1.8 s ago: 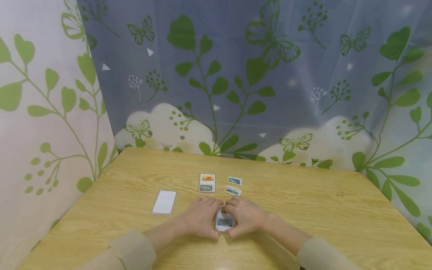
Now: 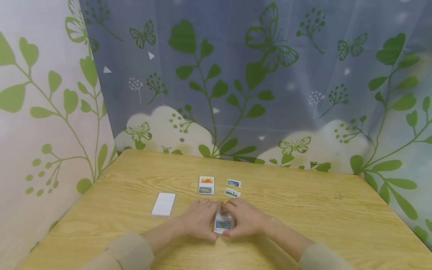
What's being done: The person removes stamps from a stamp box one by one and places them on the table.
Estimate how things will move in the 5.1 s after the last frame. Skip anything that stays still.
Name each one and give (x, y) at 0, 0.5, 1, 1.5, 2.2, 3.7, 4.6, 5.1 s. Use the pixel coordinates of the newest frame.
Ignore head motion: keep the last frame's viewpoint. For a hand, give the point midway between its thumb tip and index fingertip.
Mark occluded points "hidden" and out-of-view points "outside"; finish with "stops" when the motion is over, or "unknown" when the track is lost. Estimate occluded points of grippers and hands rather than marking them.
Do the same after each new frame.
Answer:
clear plastic box lid: (224, 221) (226, 219) (226, 216) (233, 215) (253, 206) (264, 197) stops
right hand: (222, 216) (223, 216) (225, 212) (231, 211) (249, 201) (261, 191) (245, 178) (235, 191)

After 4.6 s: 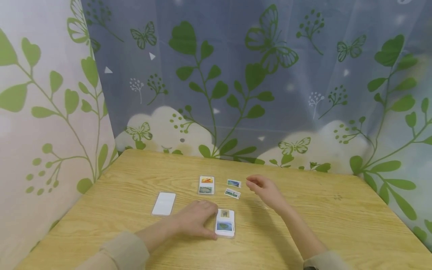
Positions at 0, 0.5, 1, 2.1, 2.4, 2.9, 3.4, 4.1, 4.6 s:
right hand: (245, 178) (235, 191) (233, 197) (228, 203) (228, 205) (226, 207) (227, 207) (228, 205) (228, 209)

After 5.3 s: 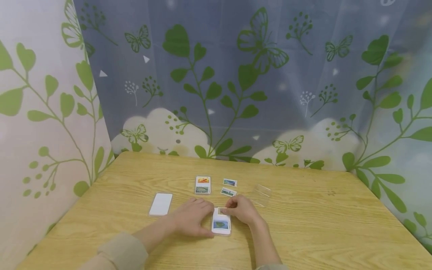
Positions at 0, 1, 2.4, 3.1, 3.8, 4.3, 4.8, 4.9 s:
small brown stamp: (223, 211) (225, 201) stops
right hand: (224, 206) (229, 196) (234, 192) (235, 199) (228, 214) (229, 216) stops

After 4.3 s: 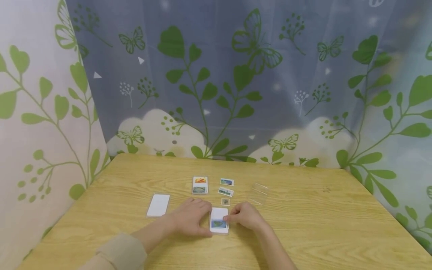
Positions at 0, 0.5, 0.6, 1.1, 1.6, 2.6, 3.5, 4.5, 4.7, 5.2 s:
large blue-green landscape stamp: (219, 224) (219, 224) (219, 224) (219, 223) (219, 222) (230, 210) (242, 206) (241, 206) stops
right hand: (226, 215) (226, 217) (226, 218) (227, 218) (227, 218) (238, 205) (249, 202) (249, 203) (249, 203) (254, 192)

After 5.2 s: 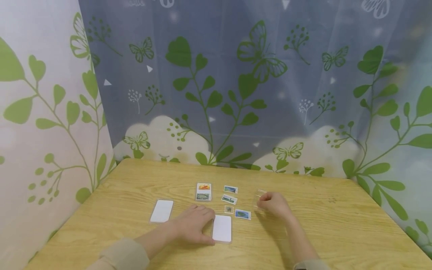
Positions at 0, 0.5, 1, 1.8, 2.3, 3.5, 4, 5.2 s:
clear plastic box lid: (262, 200) (262, 200) (261, 200) (261, 199) (261, 199) (238, 219) (223, 223) (221, 224)
right hand: (257, 200) (259, 193) (258, 195) (255, 196) (257, 195) (236, 215) (224, 222) (223, 222)

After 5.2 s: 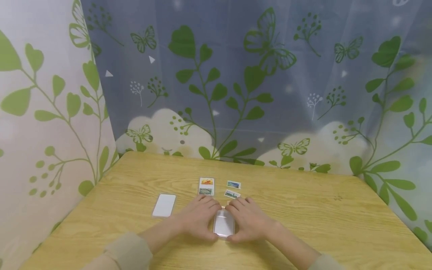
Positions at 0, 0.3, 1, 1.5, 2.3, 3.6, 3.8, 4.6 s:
left hand: (221, 217) (221, 216) (221, 219) (222, 219) (221, 220) (221, 219) (221, 219) (211, 199)
right hand: (226, 218) (226, 217) (226, 220) (227, 220) (227, 221) (230, 221) (230, 221) (233, 202)

